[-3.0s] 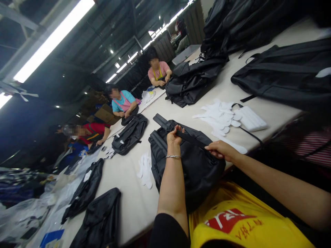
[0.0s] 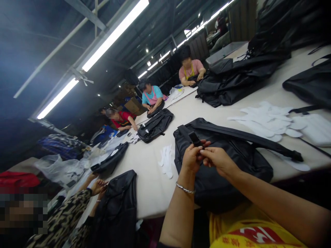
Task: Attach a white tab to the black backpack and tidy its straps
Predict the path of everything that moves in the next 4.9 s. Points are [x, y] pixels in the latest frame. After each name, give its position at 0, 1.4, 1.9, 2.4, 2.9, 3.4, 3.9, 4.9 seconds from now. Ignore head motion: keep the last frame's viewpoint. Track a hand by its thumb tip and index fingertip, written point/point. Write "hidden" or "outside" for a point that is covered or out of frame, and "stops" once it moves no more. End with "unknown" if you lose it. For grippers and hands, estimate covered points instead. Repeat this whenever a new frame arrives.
black backpack: [223, 162] [226, 165] [221, 161] [214, 164] [212, 164] [212, 166] [211, 163] [214, 158]
left hand: [202, 148]/[204, 142] [186, 132]/[187, 131] [175, 140]/[175, 140] [182, 139]/[183, 138] [181, 134]/[184, 134] [177, 139]/[179, 137] [200, 182]/[207, 181] [188, 157]/[191, 154]
right hand: [200, 151]/[201, 156] [191, 153]/[195, 160] [181, 167]/[186, 174] [180, 176]/[184, 184] [186, 168]/[193, 176] [186, 171]/[188, 174] [197, 157]/[193, 161] [203, 164]/[202, 164]

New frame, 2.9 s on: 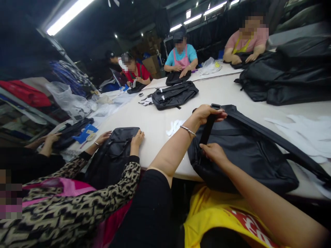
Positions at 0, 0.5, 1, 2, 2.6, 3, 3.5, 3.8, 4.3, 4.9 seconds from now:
black backpack: [241, 152] [241, 154] [246, 151] [244, 147] [242, 147] [242, 145] [241, 145] [240, 146] [239, 145] [237, 146]
left hand: [222, 108]/[225, 109] [215, 111]/[218, 110] [228, 162]/[234, 164] [212, 136]/[215, 134] [207, 148]/[213, 137] [211, 159]/[211, 154] [215, 151]/[217, 158] [213, 150]/[216, 155] [216, 147]/[218, 153] [215, 148]/[219, 150]
right hand: [201, 145]/[205, 155] [200, 148]/[200, 151] [227, 139]/[218, 142] [226, 148]/[225, 148] [221, 149]/[222, 152] [225, 150]/[225, 152] [222, 155]/[219, 153] [220, 156]/[217, 153] [223, 152]/[222, 153] [222, 150]/[220, 147]

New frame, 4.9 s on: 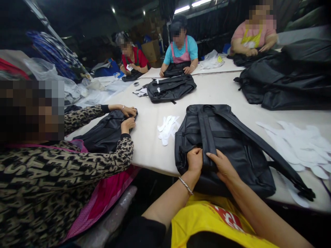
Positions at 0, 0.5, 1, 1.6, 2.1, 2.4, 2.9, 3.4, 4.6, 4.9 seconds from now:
black backpack: [222, 150] [218, 149] [214, 149] [213, 148] [210, 147] [209, 147] [211, 147] [214, 148] [234, 156] [233, 156]
left hand: [202, 150]/[206, 152] [205, 151]/[206, 159] [204, 152]/[204, 154] [210, 158]/[207, 156] unknown
right hand: [207, 154]/[206, 149] [208, 155]/[208, 155] [207, 157]/[207, 156] [212, 157]/[215, 157] [211, 158]/[213, 156] [210, 159]/[213, 157] [211, 159]/[212, 157] [210, 156]/[209, 151] [217, 161]/[212, 159] [213, 163]/[207, 161]

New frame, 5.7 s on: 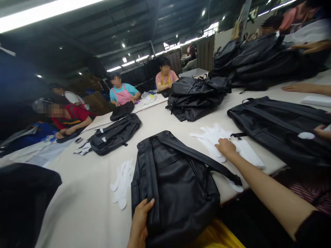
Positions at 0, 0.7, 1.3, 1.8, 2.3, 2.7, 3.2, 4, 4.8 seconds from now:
black backpack: [175, 187] [173, 189] [173, 186] [181, 186] [185, 184] [186, 182] [186, 180] [183, 181] [183, 182]
white serrated tab: hidden [210, 137] [178, 203] [172, 213] [153, 204] [153, 204] [155, 202] [158, 203] [138, 197]
left hand: [157, 201]/[156, 201] [155, 202]/[155, 200] [145, 202]/[146, 202] [139, 199]/[142, 198] [142, 199]/[142, 199] [148, 201]/[148, 201] [148, 203]/[134, 195] [149, 203]/[137, 189] [148, 200]/[145, 194]
right hand: [217, 145]/[219, 143] [206, 148]/[205, 147] [174, 189]/[169, 188] [172, 212]/[171, 212] [146, 199]/[146, 200] [150, 204]/[151, 202] unknown

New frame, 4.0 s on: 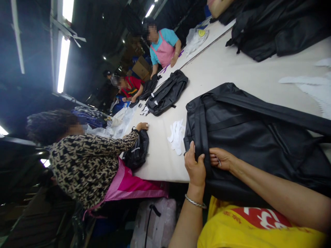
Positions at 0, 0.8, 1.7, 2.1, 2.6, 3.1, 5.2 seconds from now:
black backpack: [254, 145] [252, 146] [249, 146] [245, 146] [237, 148] [235, 150] hidden
white serrated tab: [213, 158] [192, 149] [194, 152] [202, 154] [194, 154] [194, 155] hidden
left hand: [204, 156]/[191, 143] [203, 153]/[198, 148] [204, 155]/[199, 151] [203, 155]/[200, 152] [195, 156]/[196, 152] [193, 159]/[189, 152] unknown
right hand: [204, 153]/[213, 154] [207, 153]/[212, 152] [212, 153]/[212, 154] [209, 151]/[211, 150] [196, 155]/[198, 156] [200, 153]/[202, 156] unknown

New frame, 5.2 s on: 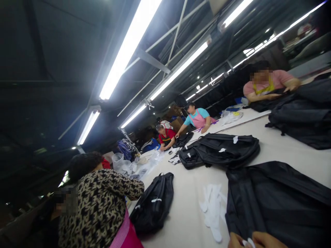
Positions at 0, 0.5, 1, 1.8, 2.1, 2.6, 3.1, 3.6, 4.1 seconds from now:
black backpack: hidden [274, 211] [280, 213] outside outside outside outside outside outside
white serrated tab: hidden [250, 238] [255, 241] [264, 244] outside [263, 245] [268, 247] [260, 245] [262, 243]

